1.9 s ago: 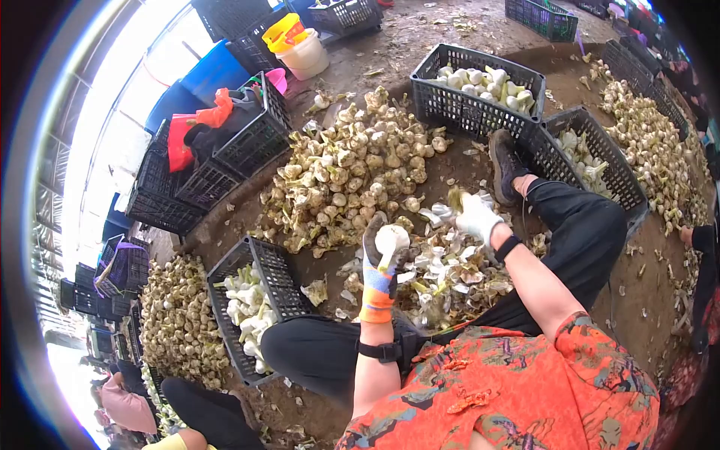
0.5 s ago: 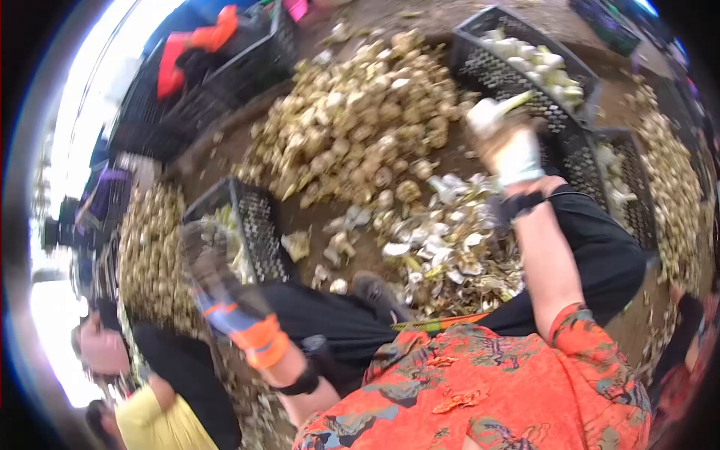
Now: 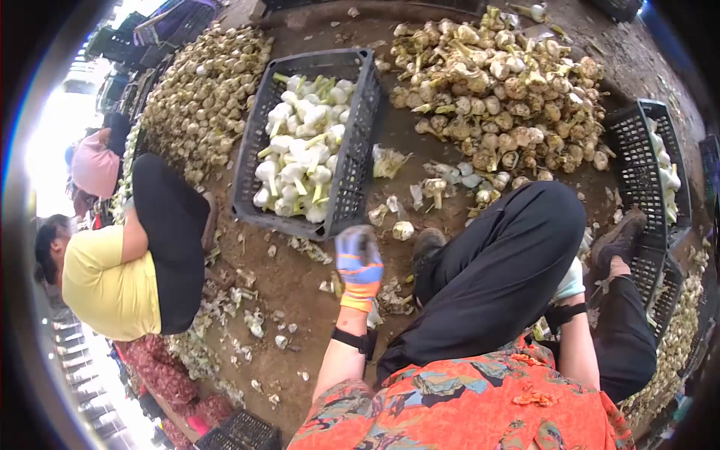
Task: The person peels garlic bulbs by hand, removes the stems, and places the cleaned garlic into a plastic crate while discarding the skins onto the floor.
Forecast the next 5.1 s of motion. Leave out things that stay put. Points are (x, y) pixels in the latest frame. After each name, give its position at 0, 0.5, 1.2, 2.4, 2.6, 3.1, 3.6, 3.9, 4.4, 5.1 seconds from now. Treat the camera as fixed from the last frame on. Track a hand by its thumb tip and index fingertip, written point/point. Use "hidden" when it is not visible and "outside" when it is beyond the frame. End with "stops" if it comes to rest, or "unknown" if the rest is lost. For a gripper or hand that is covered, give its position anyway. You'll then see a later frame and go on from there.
garlic bulb: (403, 231) (420, 167) (599, 281) (562, 246) (567, 253) (566, 252) (565, 266) (562, 256) hidden hidden
garlic bulb: (538, 196) (538, 196) (538, 196) (538, 196) (538, 196) (538, 196) (538, 196) (538, 196) (538, 196) (545, 209)
left hand: (376, 244)/(371, 230) (413, 171)/(425, 165) (588, 294)/(606, 248) (557, 276)/(568, 225) (557, 270)/(567, 226) (568, 256)/(568, 223) (564, 288)/(574, 242) (556, 288)/(574, 228) (500, 173)/(481, 150) (557, 235)/(559, 192)
right hand: (560, 246)/(555, 239) (595, 242)/(594, 229) (621, 292)/(610, 267) (572, 267)/(576, 238) (582, 272)/(583, 241) (576, 273)/(577, 261) (590, 247)/(590, 243) (573, 266)/(582, 241) (605, 220)/(604, 207) (571, 220)/(569, 208)

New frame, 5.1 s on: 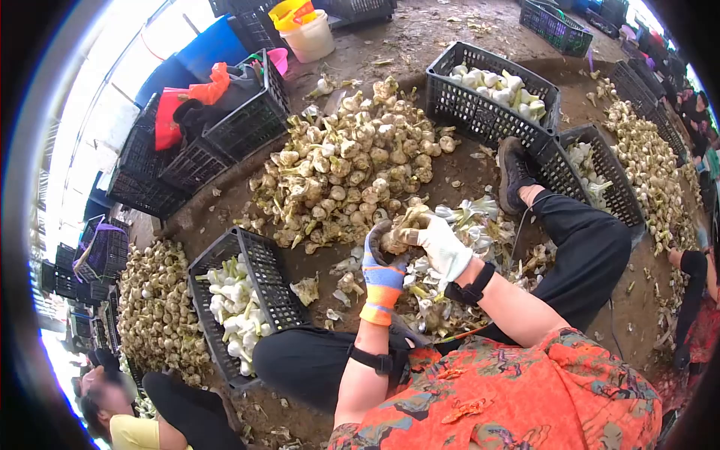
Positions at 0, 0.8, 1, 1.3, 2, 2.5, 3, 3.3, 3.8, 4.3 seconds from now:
garlic bulb: (396, 240) (405, 245) (404, 244) (407, 241) (423, 258) (424, 248) (431, 247) (401, 243) (396, 236) (427, 205)
left hand: (414, 248)/(387, 223) (424, 258)/(399, 230) (418, 258)/(394, 229) (404, 246)/(399, 227) (439, 268)/(422, 225) (442, 258)/(418, 227) (421, 250)/(422, 232) (376, 242)/(393, 225) (381, 228)/(395, 219) (410, 245)/(405, 231)
right hand: (403, 234)/(398, 227) (415, 243)/(408, 235) (421, 244)/(411, 234) (434, 235)/(429, 226) (457, 251)/(449, 235) (458, 261)/(462, 249) (460, 235)/(464, 229) (453, 232)/(446, 230) (438, 263)/(430, 255) (438, 211)/(430, 213)

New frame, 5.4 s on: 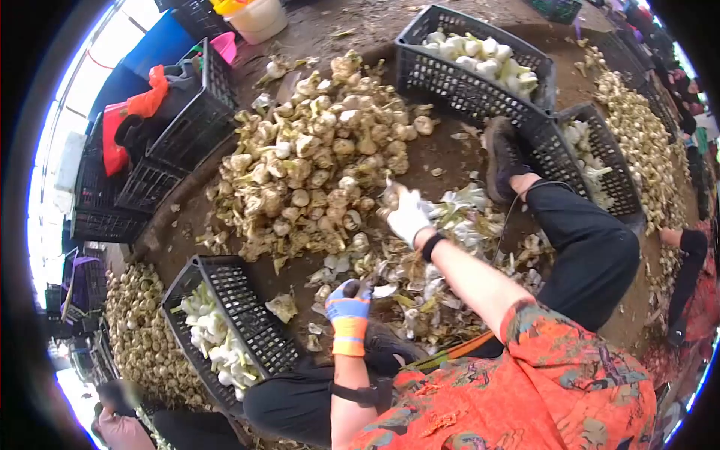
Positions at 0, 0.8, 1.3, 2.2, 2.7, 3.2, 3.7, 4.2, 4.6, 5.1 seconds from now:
garlic bulb: (391, 198) (390, 298) (403, 306) (408, 318) (410, 319) (400, 302) (383, 312) hidden hidden hidden
garlic bulb: hidden hidden hidden hidden hidden hidden hidden (359, 255) (347, 285) (348, 311)
left hand: (367, 282)/(357, 279) (408, 298)/(371, 270) (406, 307)/(378, 275) (420, 323)/(395, 280) (428, 316)/(400, 276) (406, 306)/(387, 276) (352, 308)/(362, 280) (243, 340)/(249, 316) (362, 295)/(333, 269) (369, 314)/(328, 300)
right hand: (384, 211)/(393, 197) (393, 288)/(388, 276) (416, 292)/(410, 280) (446, 251)/(440, 238) (422, 310)/(417, 300) (425, 277)/(422, 272) (446, 226)/(442, 222) (359, 267)/(357, 259) (356, 278)/(350, 267) (349, 314)/(344, 292)

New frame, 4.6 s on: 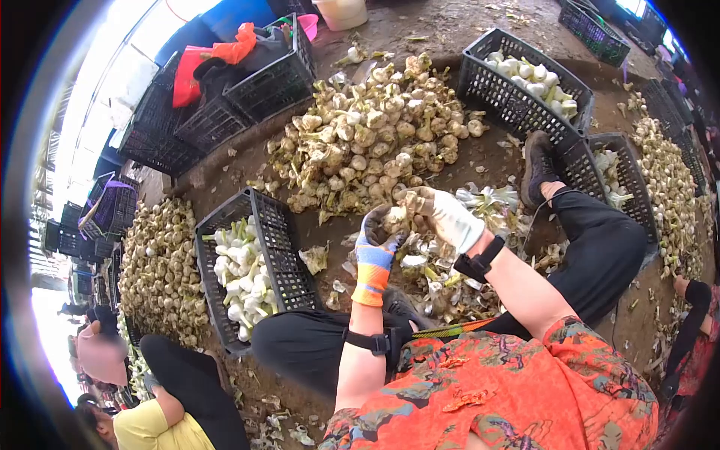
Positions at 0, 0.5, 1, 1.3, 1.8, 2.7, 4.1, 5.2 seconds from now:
garlic bulb: (396, 219) (396, 233) (390, 233) (393, 235) (392, 235) (392, 233) (398, 247) (403, 228)
left hand: (405, 235)/(386, 207) (411, 244)/(380, 221) (409, 248)/(376, 223) (412, 248)/(380, 223) (408, 246)/(378, 224) (371, 235)/(390, 217) (406, 255)/(397, 223) (411, 238)/(391, 207)
right hand: (409, 207)/(403, 202) (399, 229)/(396, 215) (399, 232)/(394, 219) (402, 232)/(397, 217) (399, 233)/(397, 223) (407, 220)/(401, 213) (442, 212)/(432, 201) (421, 222)/(413, 215)

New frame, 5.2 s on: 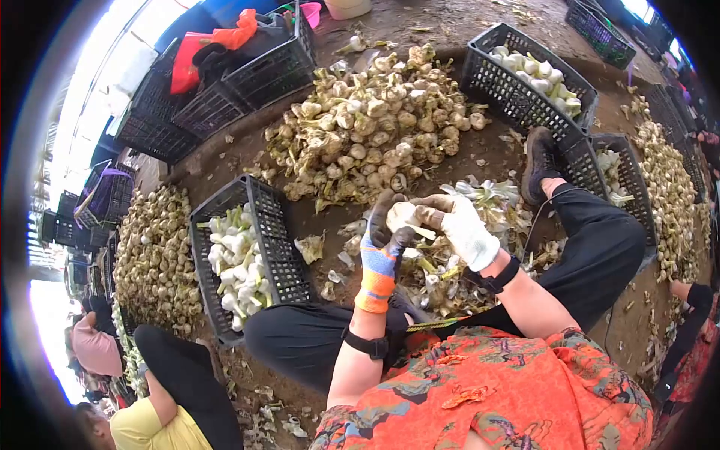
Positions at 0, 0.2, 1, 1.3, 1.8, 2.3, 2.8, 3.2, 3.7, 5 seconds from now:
garlic bulb: (403, 218) (394, 231) (380, 226) (367, 223) (375, 224) (380, 225) (382, 222) (390, 224) (398, 226) hidden
left hand: (411, 229)/(391, 196) (402, 238)/(377, 201) (378, 233)/(364, 219) (359, 237)/(355, 226) (365, 237)/(360, 230) (389, 236)/(380, 230) (387, 235)/(377, 231) (394, 237)/(385, 233) (395, 242)/(385, 238) (310, 218)/(297, 209)
right hand: (422, 212)/(413, 205) (415, 226)/(409, 215) (405, 234)/(408, 220) (414, 210)/(416, 198) (412, 208)/(413, 200) (404, 225)/(405, 218) (412, 222)/(406, 191) (406, 218)/(405, 185) (409, 221)/(412, 186) (351, 222)/(346, 213)

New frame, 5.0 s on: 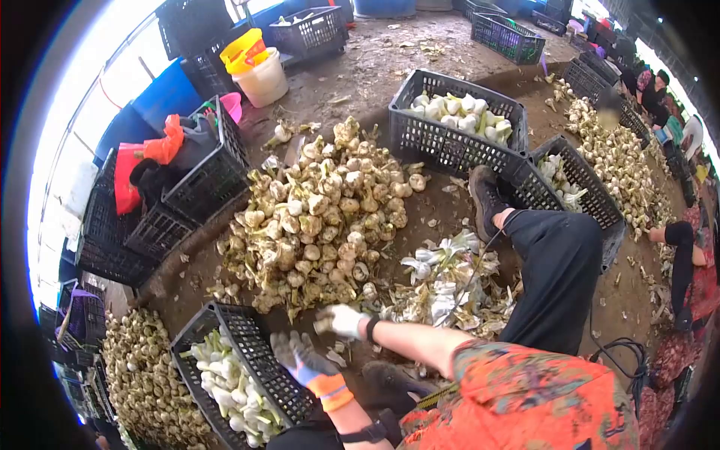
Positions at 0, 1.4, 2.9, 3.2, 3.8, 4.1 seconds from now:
garlic bulb: (323, 319) (458, 277) (382, 333) (288, 358) hidden hidden
garlic bulb: hidden hidden hidden hidden (354, 311) (367, 325)
left hand: (289, 345)/(274, 335) (460, 292)/(443, 265) (359, 340)/(360, 316) (273, 371)/(273, 355) (364, 318)/(338, 301) (384, 330)/(349, 316)
right hand: (328, 329)/(320, 320) (483, 290)/(481, 274) (413, 297)/(418, 291) (403, 295)/(402, 290) (366, 308)/(358, 300) (370, 322)/(364, 317)

